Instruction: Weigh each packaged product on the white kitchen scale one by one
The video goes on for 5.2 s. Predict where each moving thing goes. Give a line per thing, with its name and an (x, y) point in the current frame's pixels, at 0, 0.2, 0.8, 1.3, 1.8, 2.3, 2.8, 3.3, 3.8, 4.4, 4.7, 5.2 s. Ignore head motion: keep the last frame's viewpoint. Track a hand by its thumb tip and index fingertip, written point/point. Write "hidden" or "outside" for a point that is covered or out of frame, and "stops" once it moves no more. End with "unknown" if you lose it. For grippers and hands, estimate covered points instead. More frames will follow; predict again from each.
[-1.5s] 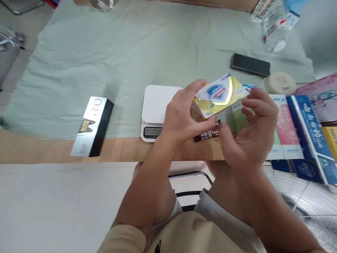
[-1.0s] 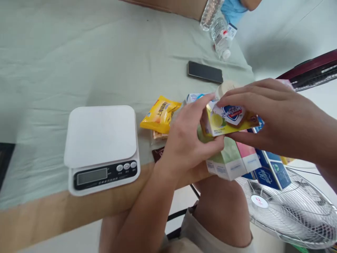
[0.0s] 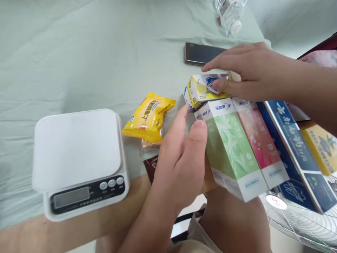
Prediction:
silver and black R&O box: outside outside (17, 171) (26, 175) (34, 134) (94, 147) (82, 168) (82, 168) (82, 168) (87, 164) (112, 160) (204, 189)
left hand: (199, 120)/(200, 107) (156, 168)/(166, 165) unknown
right hand: (209, 84)/(200, 73) (223, 98)/(205, 78) outside outside unknown

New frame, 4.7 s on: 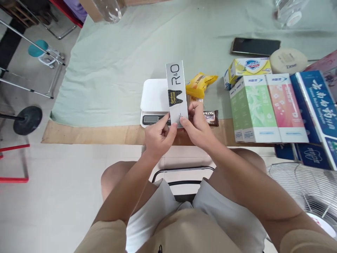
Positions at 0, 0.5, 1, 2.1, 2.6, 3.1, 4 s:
silver and black R&O box: (177, 93) (226, 91) (278, 98) (274, 103) stops
blue Yunnan Baiyao toothpaste box: (317, 112) (317, 112) (317, 112) (322, 113) outside (255, 106) (153, 92)
left hand: (175, 123)/(176, 119) (235, 142)/(212, 124) (285, 141)/(281, 114) (271, 182)/(269, 176) (250, 173)/(247, 171) (172, 137)/(172, 131) (142, 107)/(146, 98)
right hand: (179, 118)/(187, 113) (236, 137)/(250, 124) (290, 124)/(291, 104) (307, 157)/outside (333, 164)/outside unknown

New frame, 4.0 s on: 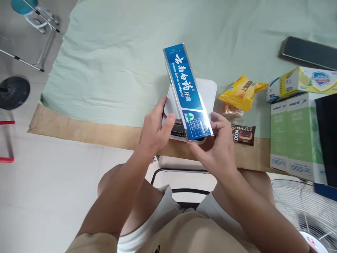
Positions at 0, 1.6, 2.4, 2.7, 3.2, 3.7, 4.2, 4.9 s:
blue Yunnan Baiyao toothpaste box: (187, 91) (201, 95) (97, 110) (93, 116) (111, 123) (131, 131) (129, 136) (132, 130)
left hand: (175, 112)/(173, 97) (207, 142)/(196, 108) (93, 121)/(80, 111) (100, 126)/(81, 116) unknown
right hand: (188, 142)/(207, 130) (194, 160)/(201, 144) (144, 175)/(131, 170) (112, 155)/(113, 127) (136, 149)/(125, 127) (164, 152)/(147, 135) (162, 154)/(143, 137) (181, 179)/(170, 166)

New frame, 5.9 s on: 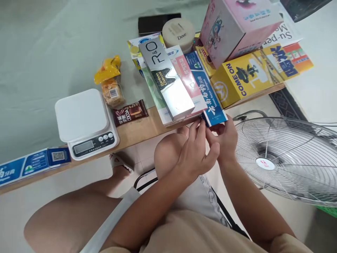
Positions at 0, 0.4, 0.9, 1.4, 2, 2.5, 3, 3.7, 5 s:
blue Yunnan Baiyao toothpaste box: (204, 88) (207, 93) (224, 96) outside (41, 128) (27, 133) outside outside outside
left hand: (218, 142)/(207, 120) (222, 156)/(209, 123) (220, 182)/(219, 143) unknown
right hand: (202, 123)/(213, 115) (203, 128)/(217, 119) (220, 140)/(239, 143) (88, 191)/(101, 164) (88, 159)/(93, 127) (74, 154)/(58, 128) (8, 174)/outside (34, 193)/(19, 156) (103, 188)/(82, 183)

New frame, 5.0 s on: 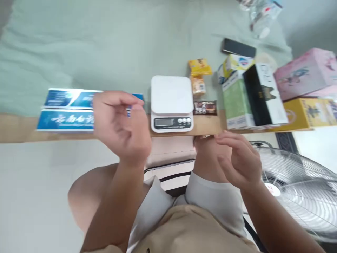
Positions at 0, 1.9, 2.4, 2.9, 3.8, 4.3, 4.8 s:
large yellow COME ON box: (308, 114) (202, 50) (170, 63) (170, 63) (176, 65) (140, 50) outside
right hand: (217, 153)/(215, 143) (245, 102)/(257, 47) (203, 115)/(215, 78) unknown

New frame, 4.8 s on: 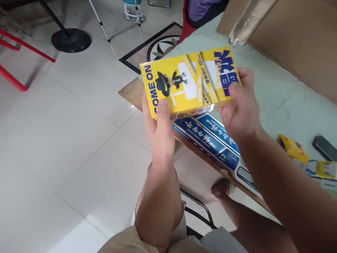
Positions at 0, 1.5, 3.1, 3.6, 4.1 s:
large yellow COME ON box: (191, 83) (145, 78) stops
left hand: (152, 93)/(151, 80) (134, 99)/(138, 96) outside unknown
right hand: (226, 87)/(228, 77) (188, 55)/(183, 56) outside unknown

